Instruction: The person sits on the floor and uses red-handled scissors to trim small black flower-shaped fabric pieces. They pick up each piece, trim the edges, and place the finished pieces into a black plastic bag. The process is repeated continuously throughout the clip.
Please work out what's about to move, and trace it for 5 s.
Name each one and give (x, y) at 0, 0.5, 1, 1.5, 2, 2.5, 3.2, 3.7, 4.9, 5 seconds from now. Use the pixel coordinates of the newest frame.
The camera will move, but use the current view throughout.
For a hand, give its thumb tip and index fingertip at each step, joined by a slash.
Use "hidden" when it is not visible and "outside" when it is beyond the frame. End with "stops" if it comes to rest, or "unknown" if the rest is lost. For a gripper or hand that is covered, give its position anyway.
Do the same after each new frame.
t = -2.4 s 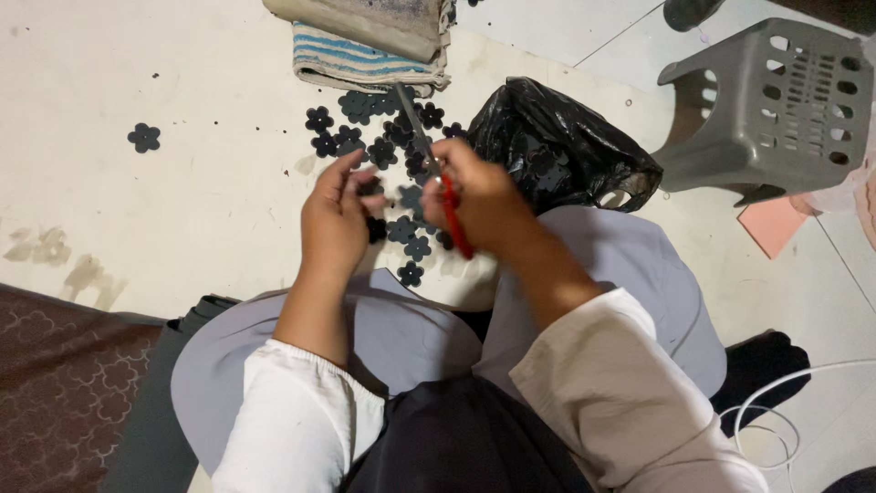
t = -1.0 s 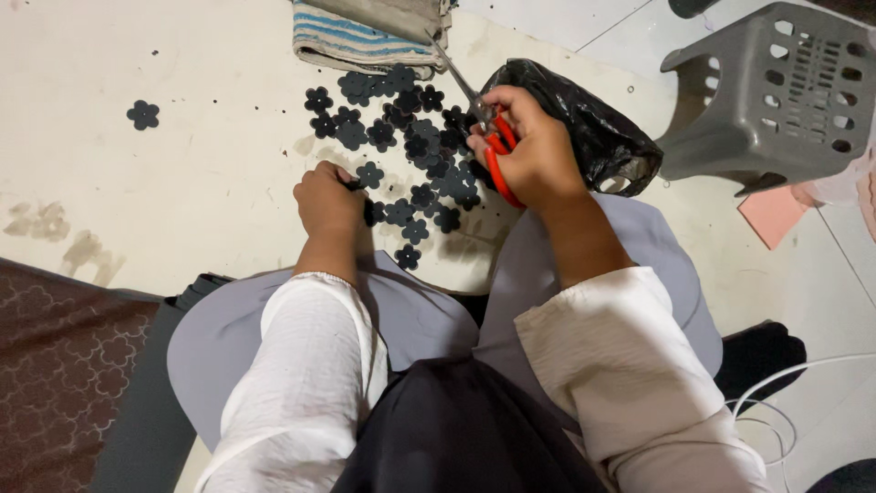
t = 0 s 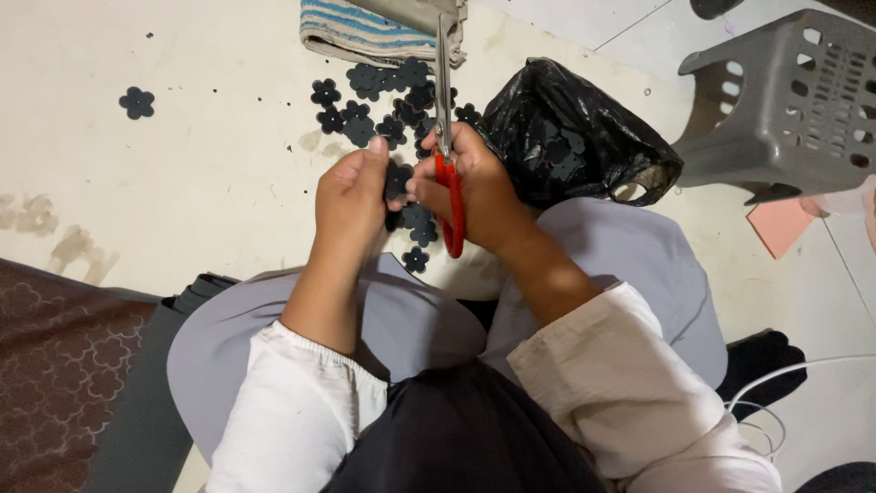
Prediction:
red-handled scissors: (445, 148) (458, 139) (452, 135) (458, 133) (457, 130) (453, 132) (471, 125) (458, 131) (606, 96) (625, 86)
black fabric flower: (397, 179) (402, 164) (383, 158) (396, 154) (399, 149) (379, 153) (399, 156) (398, 164) hidden hidden
left hand: (381, 141)/(398, 171) (403, 173)/(391, 180) (379, 156)/(382, 163) (369, 147)/(382, 165) (380, 168)/(385, 170) (376, 156)/(374, 160) (376, 160)/(381, 139) (391, 161)/(396, 168) (357, 170)/(376, 150) (367, 168)/(387, 156)
right hand: (417, 190)/(430, 149) (422, 169)/(437, 137) (417, 156)/(433, 142) (424, 166)/(438, 133) (422, 166)/(439, 130) (420, 165)/(434, 136) (425, 158)/(446, 124) (420, 174)/(436, 133) (600, 116)/(614, 89) (609, 111)/(633, 84)

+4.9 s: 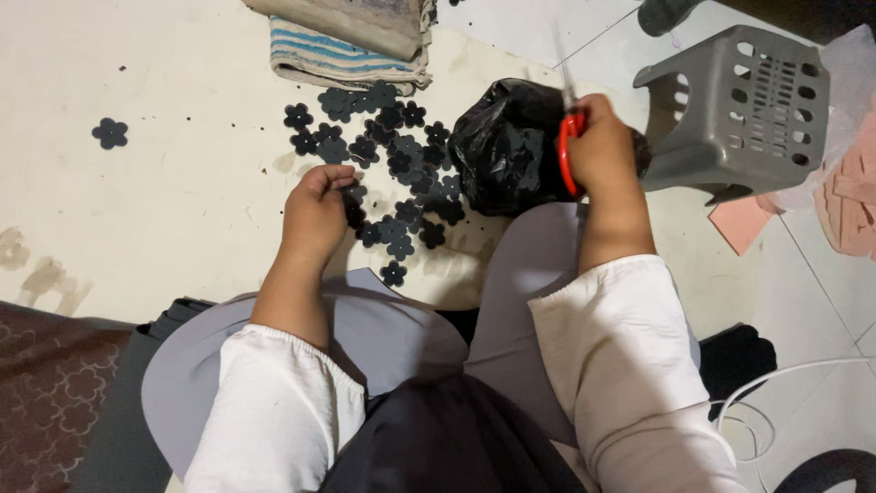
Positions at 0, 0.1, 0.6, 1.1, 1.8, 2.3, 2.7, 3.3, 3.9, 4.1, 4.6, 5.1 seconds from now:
red-handled scissors: (569, 110) (586, 99) (503, 115) (450, 163) (421, 157) (422, 153) (427, 150) (441, 144) (432, 149) (424, 153) (485, 119) (553, 104)
black fabric flower: (391, 230) (391, 230) (391, 224) (366, 192) (379, 187) (373, 182) (373, 175) (378, 171) (374, 174) (367, 176) (435, 149) hidden
left hand: (335, 190)/(353, 169) (344, 187)/(363, 175) (393, 228)/(393, 213) (354, 193)/(354, 184) (366, 183)/(369, 180) (366, 182)/(373, 191) (371, 183)/(367, 186) (332, 163)/(341, 151) (361, 174)/(368, 167) (372, 176)/(382, 175) (344, 172)/(350, 150) (362, 199)/(357, 176)
right hand: (565, 128)/(577, 103) (573, 123)/(593, 98) (480, 137)/(500, 103) (419, 200)/(434, 167) (394, 192)/(405, 159) (391, 187)/(405, 156) (393, 177)/(407, 153) (403, 180)/(416, 146) (396, 187)/(406, 156) (394, 196)/(403, 163) (442, 160)/(465, 125) (552, 129)/(566, 100)

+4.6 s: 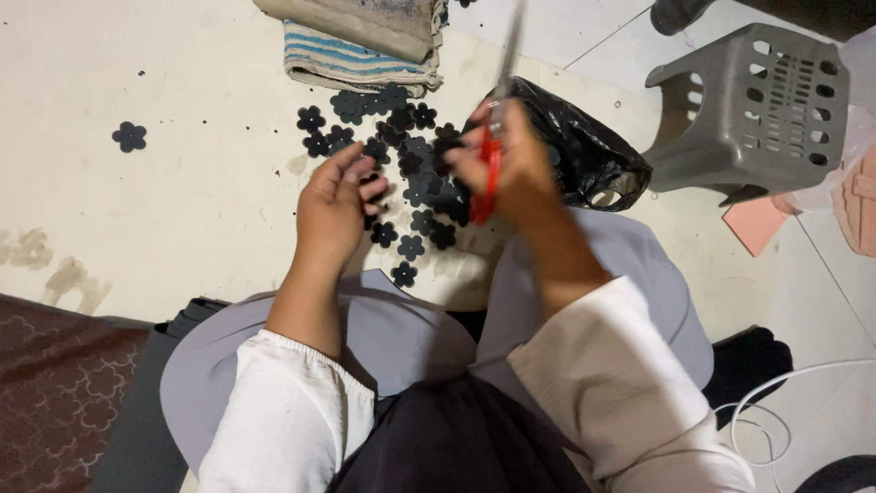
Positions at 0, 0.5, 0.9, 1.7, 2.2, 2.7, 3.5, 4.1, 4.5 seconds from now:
red-handled scissors: (495, 120) (563, 105) (524, 111) (452, 165) (449, 165) (449, 166) (476, 156) (460, 156) (457, 158)
black fabric flower: hidden (374, 187) (370, 188) (406, 195) (399, 196) (393, 201) (408, 189) (394, 196) (376, 167)
left hand: (355, 173)/(361, 151) (373, 201)/(368, 177) (368, 188)/(359, 184) (397, 213)/(395, 189) (396, 193)/(400, 202) (372, 175)/(393, 203) (388, 199)/(387, 193) (385, 199)/(390, 191) (363, 173)/(368, 168)
right hand: (453, 161)/(476, 127) (562, 129)/(576, 100) (512, 134)/(534, 103) (421, 207)/(436, 173) (415, 206)/(433, 171) (414, 208)/(430, 171) (423, 189)/(445, 158) (414, 198)/(435, 166) (406, 199)/(435, 159)

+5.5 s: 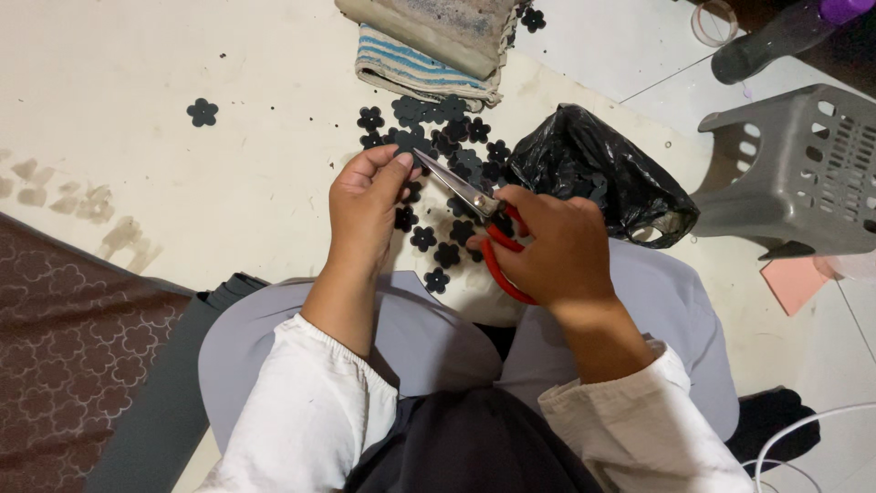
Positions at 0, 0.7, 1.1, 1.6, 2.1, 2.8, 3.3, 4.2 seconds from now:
red-handled scissors: (486, 208) (487, 207) (486, 211) (483, 217) (511, 163) (505, 171) (476, 214) (483, 208)
black fabric flower: (411, 147) (411, 147) (411, 154) (417, 160) (458, 169) (435, 168) (413, 152) (427, 151)
left hand: (404, 161)/(402, 150) (406, 159)/(405, 149) (399, 160)/(406, 156) (402, 164)/(412, 163) (442, 182)/(439, 168) (418, 177)/(417, 174) (400, 164)/(395, 165) (418, 161)/(419, 149)
right hand: (469, 244)/(499, 204) (462, 239)/(497, 207) (469, 248)/(496, 206) (477, 255)/(483, 217) (486, 194)/(494, 169) (466, 192)/(484, 156) (457, 249)/(483, 211) (467, 239)/(489, 206)

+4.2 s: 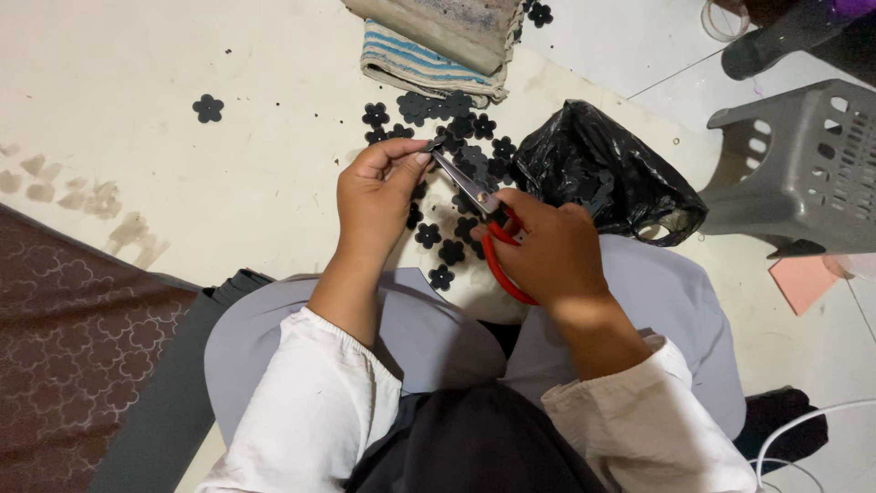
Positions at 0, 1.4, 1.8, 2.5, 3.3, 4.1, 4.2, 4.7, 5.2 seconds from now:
red-handled scissors: (489, 205) (522, 165) (513, 166) (495, 163) (504, 168) (467, 189) stops
black fabric flower: (433, 148) (468, 174) (463, 179) (449, 172) (455, 189) (410, 151) stops
left hand: (423, 157)/(424, 145) (443, 188)/(446, 185) (440, 190)/(447, 170) (435, 185)/(436, 174) (447, 191)/(447, 192) (400, 156)/(410, 154) (399, 155)/(409, 154) (405, 157)/(411, 155) (406, 160)/(416, 158)
right hand: (472, 236)/(494, 203) (496, 187)/(502, 166) (478, 188)/(494, 155) (460, 194)/(487, 153) (470, 192)/(487, 154) (440, 231)/(479, 175) (441, 224)/(482, 166) (451, 215)/(486, 167) (437, 225)/(478, 181)

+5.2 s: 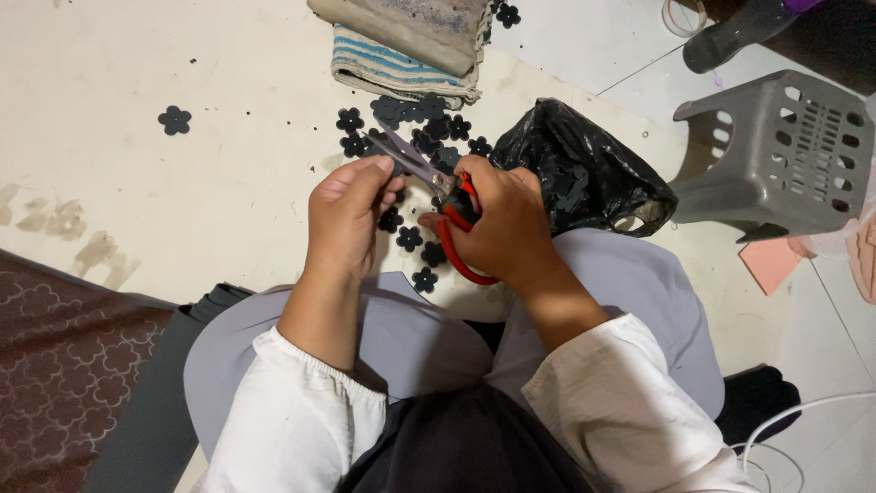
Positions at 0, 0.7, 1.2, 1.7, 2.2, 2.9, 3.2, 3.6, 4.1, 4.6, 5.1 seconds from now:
red-handled scissors: (443, 185) (441, 187) (440, 187) (440, 189) (463, 178) (456, 178) (481, 162) (470, 171) (479, 159) (479, 161) (496, 155)
black fabric flower: (390, 157) (389, 157) (389, 158) (390, 158) (402, 166) (409, 200) (427, 187) (426, 188) (428, 174) (423, 178) (435, 182)
left hand: (383, 165)/(394, 162) (380, 164)/(388, 162) (381, 165)/(389, 165) (381, 165)/(387, 164) (385, 169)/(391, 167) (377, 152)/(409, 182) (416, 183)/(420, 180) (415, 184)/(421, 185) (415, 184)/(416, 174) (419, 189)/(422, 183) (417, 187)/(425, 179)
right hand: (418, 229)/(457, 183) (414, 233)/(453, 184) (415, 234)/(455, 186) (412, 240)/(453, 185) (441, 193)/(449, 175) (429, 205)/(444, 169) (456, 190)/(466, 162) (436, 200)/(456, 163) (444, 190)/(466, 160) (442, 187)/(463, 159) (468, 169)/(482, 144)

